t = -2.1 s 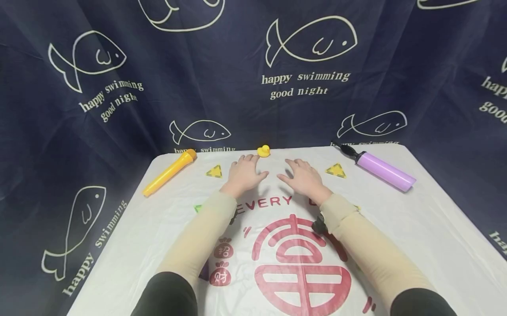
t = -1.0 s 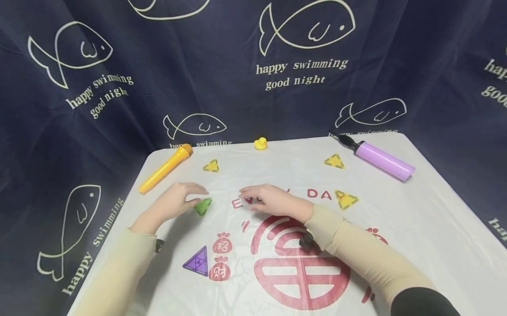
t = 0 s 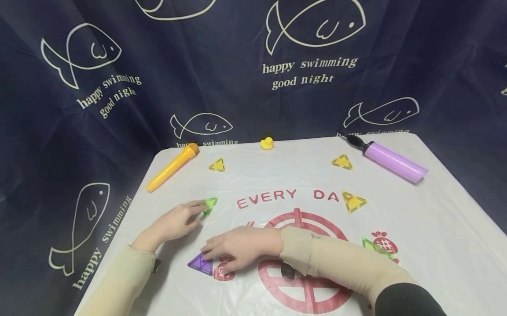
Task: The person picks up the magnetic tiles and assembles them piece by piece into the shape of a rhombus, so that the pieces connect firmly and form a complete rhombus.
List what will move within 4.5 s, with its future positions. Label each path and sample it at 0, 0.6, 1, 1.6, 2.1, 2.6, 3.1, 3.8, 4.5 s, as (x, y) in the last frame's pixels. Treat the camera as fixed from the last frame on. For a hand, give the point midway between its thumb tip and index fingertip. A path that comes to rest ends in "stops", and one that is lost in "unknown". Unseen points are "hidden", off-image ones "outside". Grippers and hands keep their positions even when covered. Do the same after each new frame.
green triangular magnetic tile: (209, 205) (211, 205) (212, 205) (211, 206) (209, 205) (208, 206) (208, 205) (217, 203) (250, 196)
purple triangular magnetic tile: (201, 262) (206, 260) (219, 252) (248, 228) (269, 208) (278, 202) stops
left hand: (208, 214) (211, 216) (211, 216) (215, 212) (212, 208) (209, 209) (210, 208) (216, 202) (249, 195)
right hand: (217, 265) (224, 263) (237, 254) (263, 233) (283, 217) (290, 210) (283, 204) stops

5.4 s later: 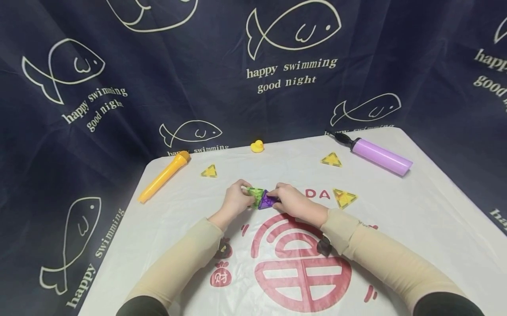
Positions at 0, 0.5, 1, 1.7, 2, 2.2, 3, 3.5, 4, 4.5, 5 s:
yellow triangular magnetic tile: (209, 171) (209, 171) (209, 171) (209, 171) (209, 171) (209, 171) (211, 170) (217, 177) (223, 186) (230, 192) (238, 198)
left hand: (257, 195) (264, 197) (263, 199) (217, 186) (205, 176) (206, 174) (214, 176) (218, 180) (223, 188) (229, 192) (238, 198)

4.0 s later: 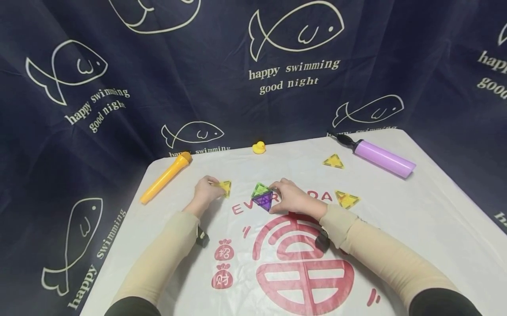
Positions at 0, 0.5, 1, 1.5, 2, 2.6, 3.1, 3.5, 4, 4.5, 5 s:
yellow triangular magnetic tile: (225, 187) (231, 193) (240, 200) (247, 203) (249, 203) (250, 199) (253, 199) stops
left hand: (225, 189) (230, 193) (240, 199) (248, 202) (250, 201) (258, 200) stops

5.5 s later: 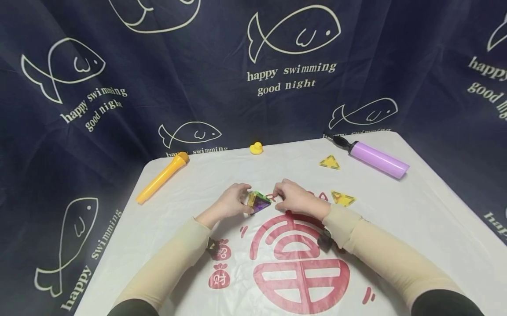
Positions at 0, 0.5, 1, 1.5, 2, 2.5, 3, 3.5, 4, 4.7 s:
green triangular magnetic tile: (258, 195) (256, 195) (239, 194) (228, 194) stops
purple triangular magnetic tile: (261, 205) (260, 204) (244, 202) (233, 201) stops
yellow triangular magnetic tile: (252, 200) (250, 201) (235, 200) (224, 201) stops
yellow triangular magnetic tile: (342, 199) (342, 199) (342, 199) (338, 202) (337, 202) (327, 200) (303, 199) (291, 199) (294, 200) (298, 199)
left hand: (257, 200) (260, 204) (245, 203) (234, 203) (233, 202) (235, 202) (237, 201) (227, 208) (258, 233) (303, 213)
right hand: (280, 203) (300, 202) (311, 204) (340, 205) (346, 208) (337, 209) (313, 209) (301, 208) (322, 211) (353, 233)

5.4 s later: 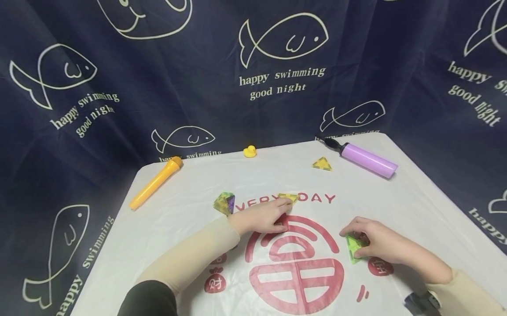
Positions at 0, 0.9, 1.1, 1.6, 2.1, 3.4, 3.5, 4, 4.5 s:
green triangular magnetic tile: (354, 247) (345, 232) (339, 224) (319, 205) (305, 187) (280, 188) stops
right hand: (351, 248) (345, 234) (338, 226) (319, 205) (310, 185) (285, 184) (286, 182) (290, 186) (291, 188)

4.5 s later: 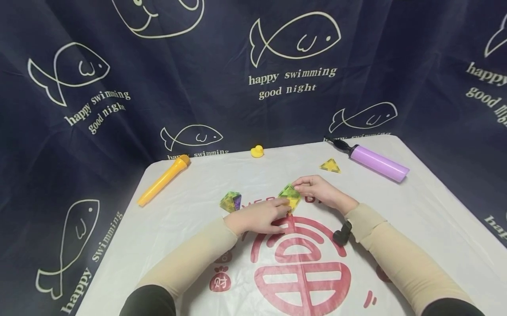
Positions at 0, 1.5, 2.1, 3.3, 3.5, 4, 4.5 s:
yellow triangular magnetic tile: (330, 166) (326, 167) (324, 183) (323, 198) (322, 198) (321, 197) (314, 200)
right hand: (299, 189) (330, 170) (328, 191) (331, 194) (330, 196) (329, 195) (323, 193)

